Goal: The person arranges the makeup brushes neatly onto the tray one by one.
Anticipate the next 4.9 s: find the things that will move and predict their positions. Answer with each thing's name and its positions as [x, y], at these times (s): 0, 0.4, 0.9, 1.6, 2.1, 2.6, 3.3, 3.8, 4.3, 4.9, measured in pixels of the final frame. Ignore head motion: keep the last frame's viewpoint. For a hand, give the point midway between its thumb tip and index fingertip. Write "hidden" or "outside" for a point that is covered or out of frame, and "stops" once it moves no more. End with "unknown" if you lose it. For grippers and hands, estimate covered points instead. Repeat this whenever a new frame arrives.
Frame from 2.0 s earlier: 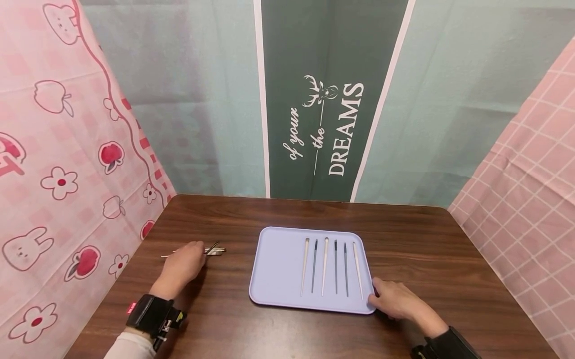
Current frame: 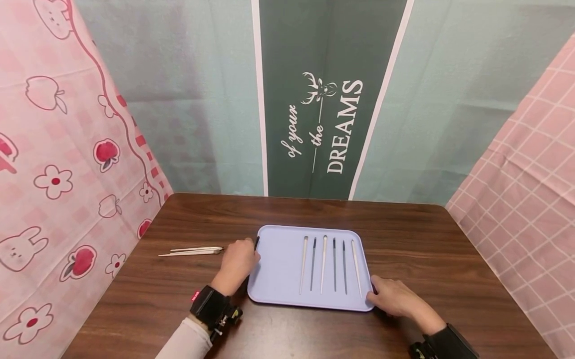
dark blue makeup brush: [250, 262] [261, 262] [274, 261] [291, 262] stops
left hand: [257, 255] [266, 254] [278, 253] [296, 252] [298, 252] [298, 253] [270, 247] [210, 251] [194, 260] [194, 261]

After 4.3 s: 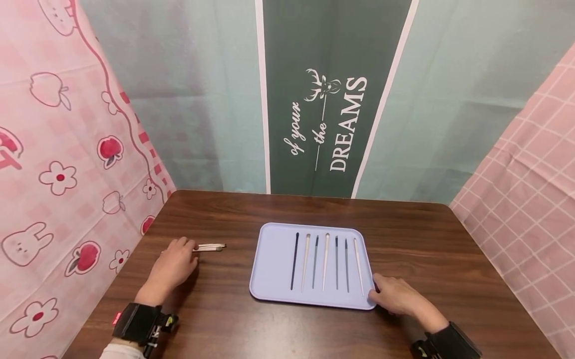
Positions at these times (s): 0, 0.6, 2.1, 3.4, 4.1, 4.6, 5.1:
white makeup brush with wide head: [192, 250] [192, 250] [193, 253] [213, 258] [230, 261] [244, 259] [257, 258]
left hand: [197, 257] [197, 258] [202, 256] [221, 254] [239, 256] [252, 253] [262, 251]

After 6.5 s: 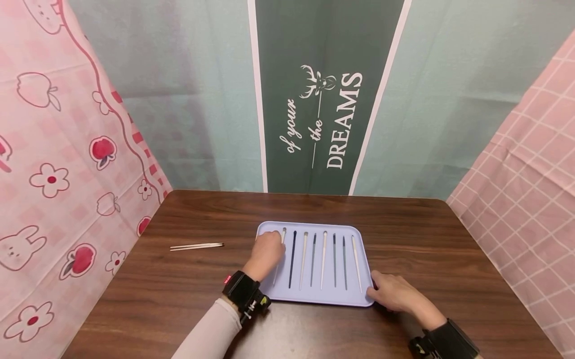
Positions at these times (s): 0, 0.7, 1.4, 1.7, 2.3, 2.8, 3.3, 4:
left hand: [284, 248] [286, 249] [287, 249] [289, 249] [287, 246] [266, 245] [227, 250] [197, 257]

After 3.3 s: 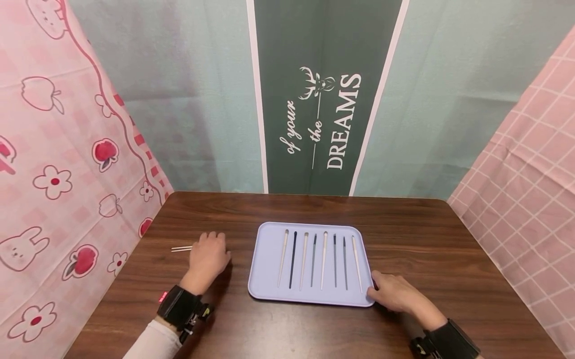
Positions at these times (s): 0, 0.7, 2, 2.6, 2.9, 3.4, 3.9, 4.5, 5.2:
thin white makeup brush: [197, 248] [197, 248] [197, 248] [197, 250] [197, 250] [198, 252] [201, 247] [212, 250] [224, 253]
left hand: [228, 251] [198, 258] [198, 255] [199, 256] [200, 255] [199, 255] [203, 249] [216, 251] [226, 253]

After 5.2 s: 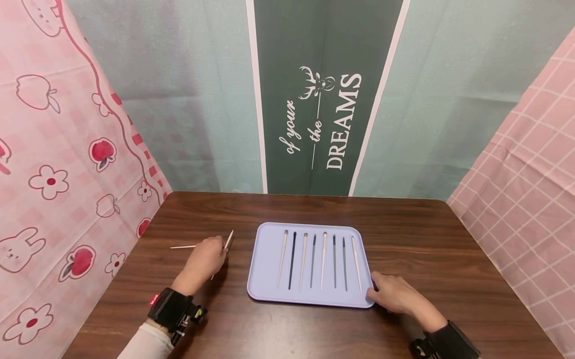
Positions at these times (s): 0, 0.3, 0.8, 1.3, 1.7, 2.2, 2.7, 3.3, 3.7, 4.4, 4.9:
thin white makeup brush: [223, 253] [228, 253] [238, 253] [249, 252] [256, 253] [261, 254] [268, 255] [271, 257] stops
left hand: [225, 254] [231, 252] [242, 251] [252, 250] [260, 250] [265, 251] [270, 252] [274, 254] stops

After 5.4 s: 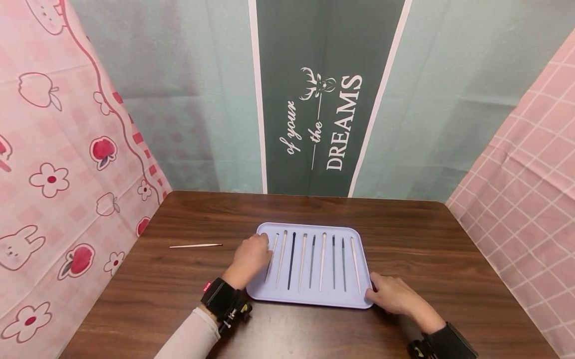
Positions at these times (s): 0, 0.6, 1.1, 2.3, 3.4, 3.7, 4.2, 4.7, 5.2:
thin white makeup brush: [197, 245] [197, 245] [197, 245] [196, 246] [197, 247] [197, 247] [200, 245] [209, 251] [218, 253]
left hand: [272, 252] [251, 252] [228, 251] [207, 251] [206, 250] [205, 250] [205, 245] [215, 248] [224, 249]

